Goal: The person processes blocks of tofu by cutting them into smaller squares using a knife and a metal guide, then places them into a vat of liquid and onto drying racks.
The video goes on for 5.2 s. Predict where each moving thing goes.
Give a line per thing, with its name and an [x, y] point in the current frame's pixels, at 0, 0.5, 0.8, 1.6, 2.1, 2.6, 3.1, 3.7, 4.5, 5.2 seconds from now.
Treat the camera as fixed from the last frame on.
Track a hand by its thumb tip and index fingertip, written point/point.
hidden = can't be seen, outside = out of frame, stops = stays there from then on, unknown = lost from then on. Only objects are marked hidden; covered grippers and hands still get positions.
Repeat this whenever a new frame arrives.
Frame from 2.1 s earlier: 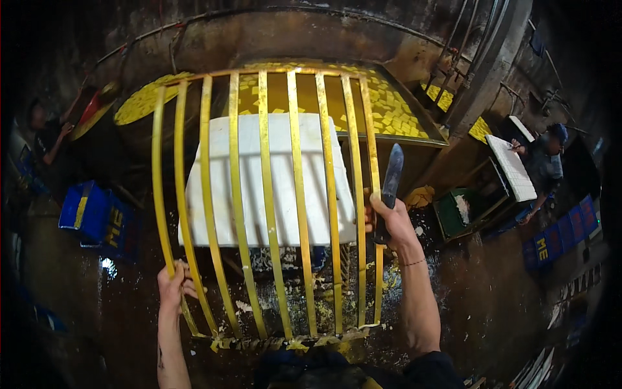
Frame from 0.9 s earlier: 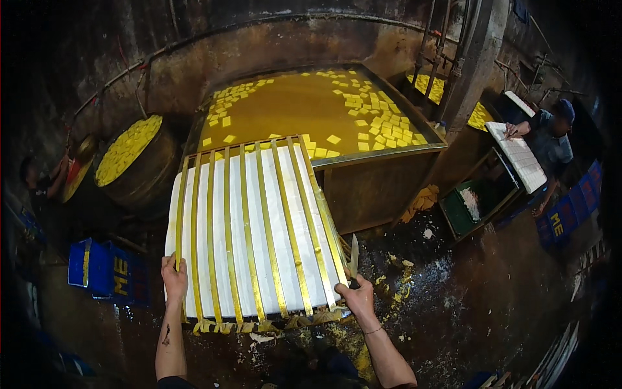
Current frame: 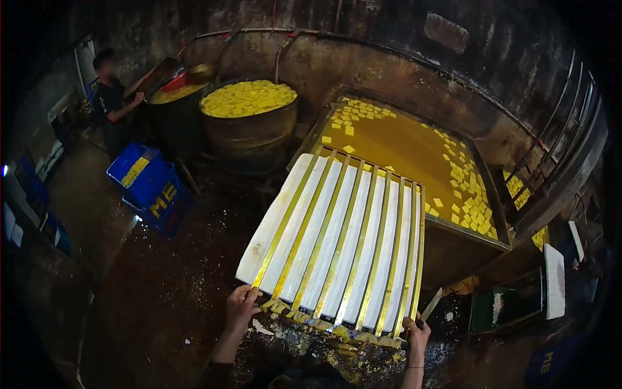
yellow slatted cutting guide with ragged end: [345, 243] [351, 242] [351, 242] [360, 239] [354, 234] [355, 233] [363, 232] [348, 231] [340, 226] [339, 224]
black-handled knife: [429, 309] [351, 358] [400, 334] [427, 228] [425, 217] [407, 242] [402, 169] [387, 217] [362, 172] [346, 195]
left hand: [255, 289]/[255, 288] [330, 346]/[337, 335] [372, 322]/[370, 320] [350, 260]/[350, 227] [352, 258]/[344, 224] [353, 259]/[343, 224] [365, 263]/[356, 229] [355, 259]/[345, 228] [298, 205]/[298, 190] [298, 207]/[299, 191]
right hand: [408, 319]/[412, 312] [366, 374]/[365, 357] [400, 332]/[398, 324] [419, 228]/[422, 228] [420, 216]/[421, 214] [400, 243]/[404, 247] [397, 168]/[400, 167] [375, 214]/[381, 216] [355, 189]/[358, 188] [335, 194]/[341, 197]

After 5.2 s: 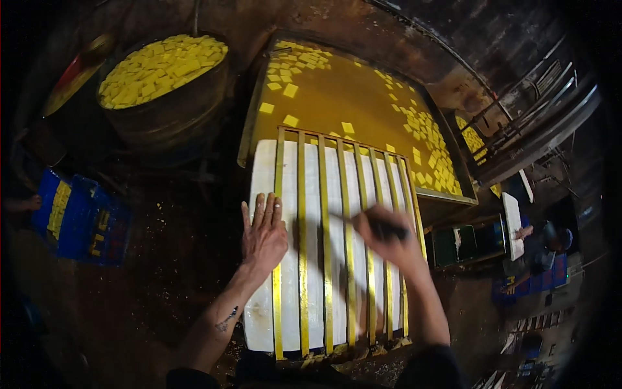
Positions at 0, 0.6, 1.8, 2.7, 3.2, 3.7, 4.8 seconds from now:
yellow slatted cutting guide with ragged end: [345, 241] [354, 241] [346, 243] [333, 255] [353, 229] [280, 363] [334, 313]
black-handled knife: [371, 226] [356, 338] [301, 129] [375, 250] [393, 128] [428, 351] [363, 305]
left hand: [281, 224]/[275, 200] [293, 223]/[287, 198] [298, 229]/[291, 205] [261, 358]/[242, 338] [334, 358]/[324, 343] [209, 387]/[199, 375] outside
right hand: [356, 225]/[363, 226] [338, 348]/[345, 343] [291, 133]/[295, 130] [366, 230]/[370, 233] [393, 130]/[395, 130] [415, 369]/[410, 352] [355, 307]/[368, 304]

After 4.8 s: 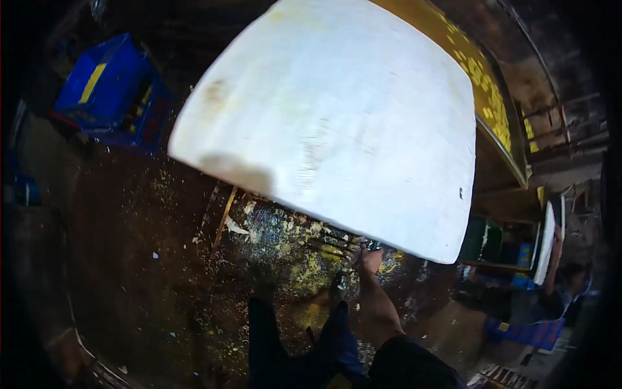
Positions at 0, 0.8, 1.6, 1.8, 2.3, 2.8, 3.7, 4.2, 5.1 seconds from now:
yellow slatted cutting guide with wrapped end: hidden [510, 222] [397, 79] [380, 90] [359, 97] [358, 97] [373, 96] [366, 100] [424, 70]
black-handled knife: [372, 247] [570, 202] [481, 79] [461, 73] [454, 77] [455, 75] [457, 64] [454, 66] [461, 14]
left hand: [217, 366]/[214, 360] [453, 302]/[447, 289] [376, 203]/[353, 197] [373, 203]/[356, 202] [361, 221]/[349, 232] [353, 222]/[329, 235] [442, 251]/[434, 254] [435, 257]/[428, 261] [449, 66]/[423, 53]
right hand: [362, 244]/[379, 249] [573, 189]/[562, 194] [476, 88]/[467, 71] [458, 83]/[449, 69] [454, 83]/[441, 72] [456, 81]/[443, 71] [455, 78]/[440, 64] [452, 78]/[441, 67] [462, 12]/[453, 10]

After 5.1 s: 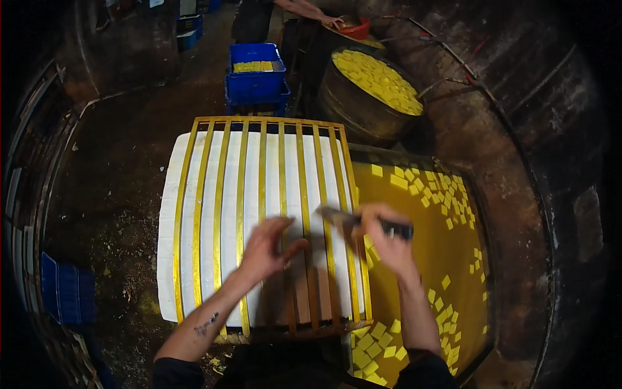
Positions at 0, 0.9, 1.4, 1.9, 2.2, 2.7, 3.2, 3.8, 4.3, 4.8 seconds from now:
yellow slatted cutting guide with wrapped end: [270, 222] [280, 226] [276, 214] [261, 215] [258, 213] [263, 213] [271, 219] [262, 219] [264, 215] [253, 213]
black-handled knife: [364, 223] [377, 316] [340, 131] [333, 198] [319, 158] [296, 147] [311, 324] [270, 246] [257, 118] [225, 246]
left hand: [304, 246]/[294, 220] [288, 239]/[272, 198] [296, 242]/[281, 203] [282, 240]/[266, 205] [286, 241]/[272, 207] [208, 192]/[201, 169] [197, 194]/[195, 174] [196, 201]/[193, 179] [205, 197]/[202, 175] [197, 195]/[193, 176]
right hand: [364, 219]/[360, 214] [375, 320]/[375, 318] [333, 128]/[336, 128] [321, 200]/[325, 203] [303, 162]/[310, 165] [285, 146]/[289, 147] [298, 327]/[306, 325] [253, 248]/[259, 251] [249, 117]/[256, 117] [214, 256]/[220, 254]

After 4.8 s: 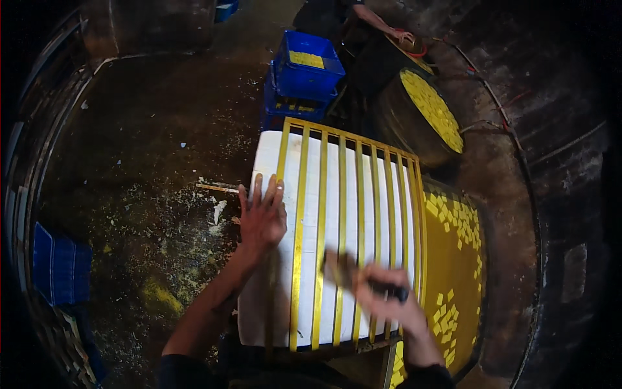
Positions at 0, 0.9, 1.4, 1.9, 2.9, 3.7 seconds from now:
yellow slatted cutting guide with wrapped end: [348, 235] [344, 234] [352, 238] [349, 240] [336, 273] [352, 254]
black-handled knife: [367, 282] [332, 156] [320, 340] [304, 124] outside hidden
left hand: [280, 205]/[279, 183] [283, 208]/[279, 185] [290, 205]/[289, 182] [296, 211]/[293, 187] [283, 298]/[281, 247] [329, 128]/[329, 106]
right hand: [356, 292]/[357, 289] [312, 150]/[319, 153] [304, 343]/[307, 342] [292, 121]/[299, 120] [286, 386]/[287, 382] [303, 370]/[296, 353]

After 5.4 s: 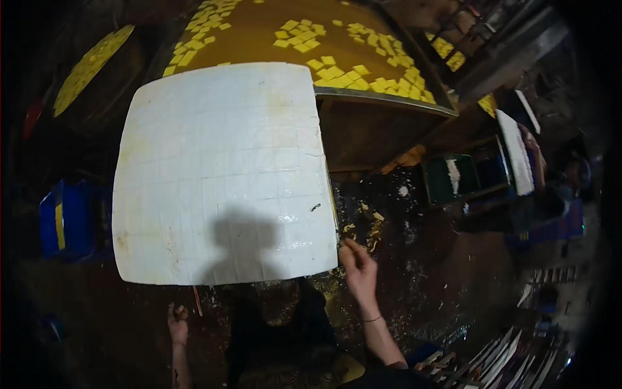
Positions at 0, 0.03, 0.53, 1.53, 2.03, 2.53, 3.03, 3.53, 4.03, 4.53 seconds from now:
large white tofu slab: [225, 175] [225, 175] [222, 173] [247, 107] [269, 82] [296, 90] [314, 70] hidden hidden hidden
wooden tofu board: hidden hidden hidden [240, 108] [270, 76] [289, 81] [296, 49] [253, 31] [214, 25] outside
small white tofu square: [327, 257] [333, 259] [352, 245] [359, 141] [359, 141] [359, 141] [359, 141] hidden hidden hidden
left hand: [185, 312]/[178, 303] [185, 301]/[177, 292] [135, 260]/[136, 253] [134, 157]/[147, 143] [167, 109]/[178, 100] [166, 129]/[155, 124] [164, 174]/[154, 170] [164, 179]/[156, 182] [162, 175]/[153, 180] [233, 25]/[235, 34]
right hand: [350, 248]/[355, 238] [345, 254]/[351, 243] [351, 248]/[354, 238] [352, 164]/[343, 149] [359, 113]/[356, 103] [373, 75]/[369, 67] [330, 8]/[330, 11] [236, 46]/[247, 28] [205, 34]/[202, 19] outside

